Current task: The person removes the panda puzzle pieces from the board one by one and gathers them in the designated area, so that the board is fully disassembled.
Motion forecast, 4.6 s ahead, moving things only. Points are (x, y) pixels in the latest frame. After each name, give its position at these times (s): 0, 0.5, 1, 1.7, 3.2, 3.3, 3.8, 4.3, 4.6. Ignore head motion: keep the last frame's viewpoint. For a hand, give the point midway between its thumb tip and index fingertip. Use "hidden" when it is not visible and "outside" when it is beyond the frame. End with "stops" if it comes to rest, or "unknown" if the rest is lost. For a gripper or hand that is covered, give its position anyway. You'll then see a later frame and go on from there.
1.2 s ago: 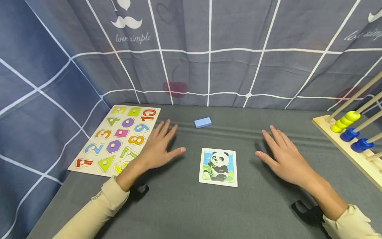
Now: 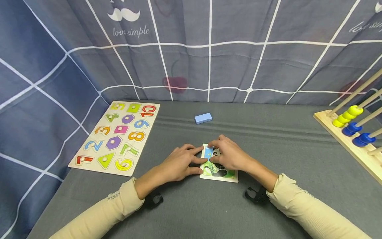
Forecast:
blue sky corner puzzle piece: (209, 152) (209, 152) (208, 151) (207, 151) (253, 146) stops
right hand: (208, 155) (208, 155) (207, 152) (207, 152) (252, 147) (252, 148) (252, 147) (235, 152) (220, 155)

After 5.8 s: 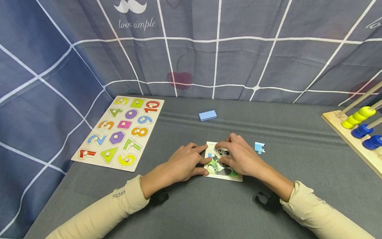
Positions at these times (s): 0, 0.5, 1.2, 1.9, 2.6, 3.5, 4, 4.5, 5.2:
panda face puzzle piece: (223, 151) (224, 150) (223, 150) (234, 150) (271, 149) stops
right hand: (216, 156) (221, 151) (224, 150) (234, 150) (273, 147) (273, 149) (273, 147) (243, 155) (229, 159)

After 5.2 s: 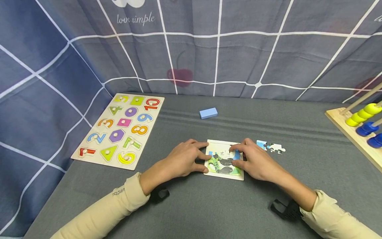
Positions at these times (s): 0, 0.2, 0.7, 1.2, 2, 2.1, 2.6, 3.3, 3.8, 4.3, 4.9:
panda ear and sky corner puzzle piece: (236, 152) (236, 152) (236, 151) (236, 149) (235, 149) (235, 149) (245, 148) (284, 150) (293, 150) stops
right hand: (231, 158) (230, 158) (231, 158) (235, 150) (234, 151) (234, 150) (245, 146) (286, 148) (295, 149) (293, 149) (278, 151)

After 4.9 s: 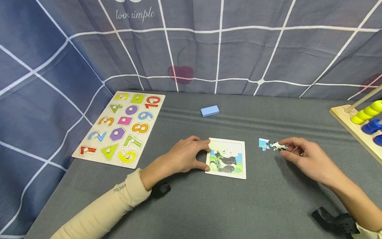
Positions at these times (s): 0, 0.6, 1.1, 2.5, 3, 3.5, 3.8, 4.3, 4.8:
bamboo and paw edge puzzle piece: (215, 156) (215, 156) (215, 156) (215, 155) (215, 155) (217, 154) (222, 155) (243, 156) (262, 157)
right hand: (281, 150) (232, 162) (216, 159) (216, 158) (217, 156) (219, 156) (224, 157) (246, 157) (264, 159)

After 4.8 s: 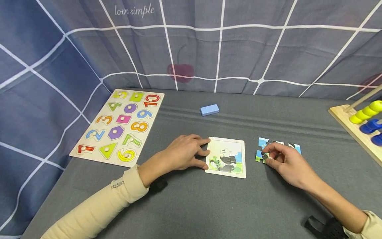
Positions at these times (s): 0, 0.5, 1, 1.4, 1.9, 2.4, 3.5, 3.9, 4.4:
right hand: (264, 159) (264, 159) (265, 160) (265, 158) (247, 156) (226, 155) stops

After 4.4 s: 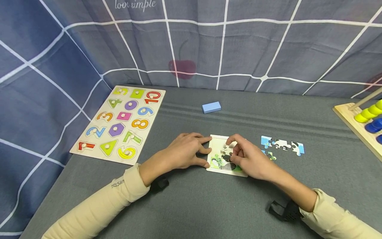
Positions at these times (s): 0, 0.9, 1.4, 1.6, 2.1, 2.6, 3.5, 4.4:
black and white panda chest puzzle piece: (227, 154) (254, 157) (277, 159) (282, 159) (282, 159) (282, 158) hidden (282, 157)
right hand: (229, 153) (255, 156) (281, 158) (286, 158) (286, 158) (285, 158) (253, 159) (232, 159)

